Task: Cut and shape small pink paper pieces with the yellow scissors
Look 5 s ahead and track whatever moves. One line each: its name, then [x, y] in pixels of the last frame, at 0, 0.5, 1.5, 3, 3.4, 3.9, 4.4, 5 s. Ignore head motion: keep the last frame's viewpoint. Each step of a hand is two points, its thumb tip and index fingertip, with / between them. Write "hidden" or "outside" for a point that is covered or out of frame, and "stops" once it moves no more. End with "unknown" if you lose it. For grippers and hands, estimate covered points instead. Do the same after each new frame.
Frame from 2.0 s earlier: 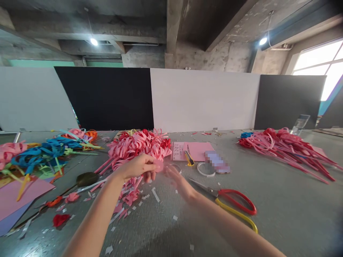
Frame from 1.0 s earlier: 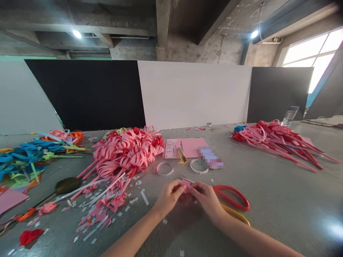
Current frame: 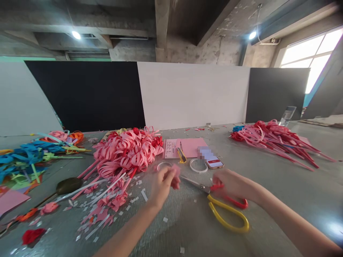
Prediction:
scissors with yellow and red handles: [214, 196] [214, 192] [208, 204] [213, 203] [216, 202] hidden hidden [214, 203]
small pink paper piece: [175, 171] [169, 166] [176, 173] stops
left hand: [177, 169]/[177, 178] [170, 163]/[171, 171] [177, 173]/[179, 181] [179, 172]/[179, 183] [179, 171]/[177, 181] [181, 171]/[181, 181] [181, 173]/[182, 183] [179, 173]/[179, 184]
right hand: [216, 193]/[216, 189] [221, 203]/[220, 198] [203, 211]/[202, 210] [204, 207]/[212, 212] [209, 206]/[215, 211] unknown

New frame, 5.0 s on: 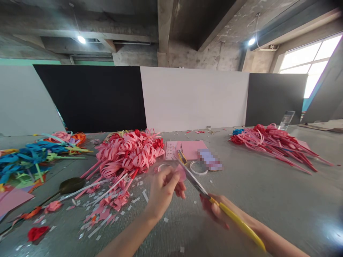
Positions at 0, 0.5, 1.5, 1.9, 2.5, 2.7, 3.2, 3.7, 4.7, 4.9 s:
scissors with yellow and red handles: [214, 201] [214, 201] [214, 200] [214, 200] [215, 201] [216, 200] [217, 203] [218, 204] [217, 210] [217, 211]
small pink paper piece: [180, 173] [180, 173] [180, 173] [180, 173] [179, 174] [178, 175] [176, 178] [174, 180] [169, 189] [168, 190]
left hand: [181, 173]/[181, 183] [181, 173]/[180, 183] [182, 171]/[179, 181] [182, 171]/[179, 181] [181, 172]/[179, 181] [181, 173]/[178, 181] [179, 176]/[176, 181] [177, 179]/[176, 161] [170, 187]/[175, 167] [169, 189]/[176, 169]
right hand: [211, 206]/[209, 215] [212, 206]/[213, 218] [211, 205]/[206, 213] [212, 206]/[208, 214] [213, 206]/[216, 217] [212, 206]/[217, 217] [213, 206]/[220, 215] [212, 208]/[222, 217] [211, 215]/[224, 224] [211, 215]/[221, 227]

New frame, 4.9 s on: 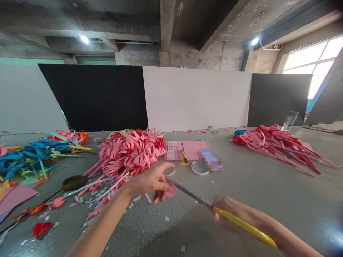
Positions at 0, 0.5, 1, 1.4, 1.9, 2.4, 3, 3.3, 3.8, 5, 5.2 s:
scissors with yellow and red handles: [219, 211] [217, 192] [219, 187] [212, 194] [207, 199] [208, 195] [214, 191] [213, 189] [202, 202] [213, 205] [213, 205]
small pink paper piece: [170, 189] [171, 181] [187, 191] [196, 201] [198, 200] [199, 193] [206, 188] [206, 187] [190, 200] [181, 190] [183, 192]
left hand: [171, 188]/[177, 168] [173, 178]/[176, 165] [187, 186]/[188, 192] [197, 197]/[196, 203] [194, 195]/[195, 199] unknown
right hand: [212, 215]/[223, 227] [210, 195]/[220, 207] [211, 184]/[218, 193] [205, 195]/[208, 194] [201, 199]/[202, 197] [209, 200]/[205, 191] [209, 192]/[210, 186] [208, 190]/[210, 186] [194, 200]/[196, 198] [186, 188]/[185, 190] [186, 189]/[187, 193]

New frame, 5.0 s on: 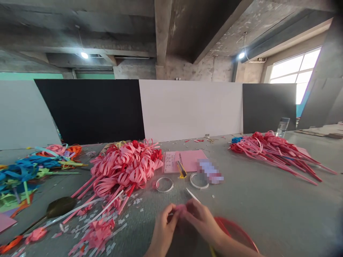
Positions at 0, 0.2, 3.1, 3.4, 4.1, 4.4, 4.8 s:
small pink paper piece: [181, 210] [182, 212] [166, 199] [167, 198] [196, 209] [187, 204] [186, 209]
right hand: [185, 207]/[185, 209] [186, 209]/[187, 213] [170, 196]/[166, 199] [170, 198]/[166, 201] [200, 209]/[200, 212] [192, 204]/[194, 209] [189, 206]/[189, 209]

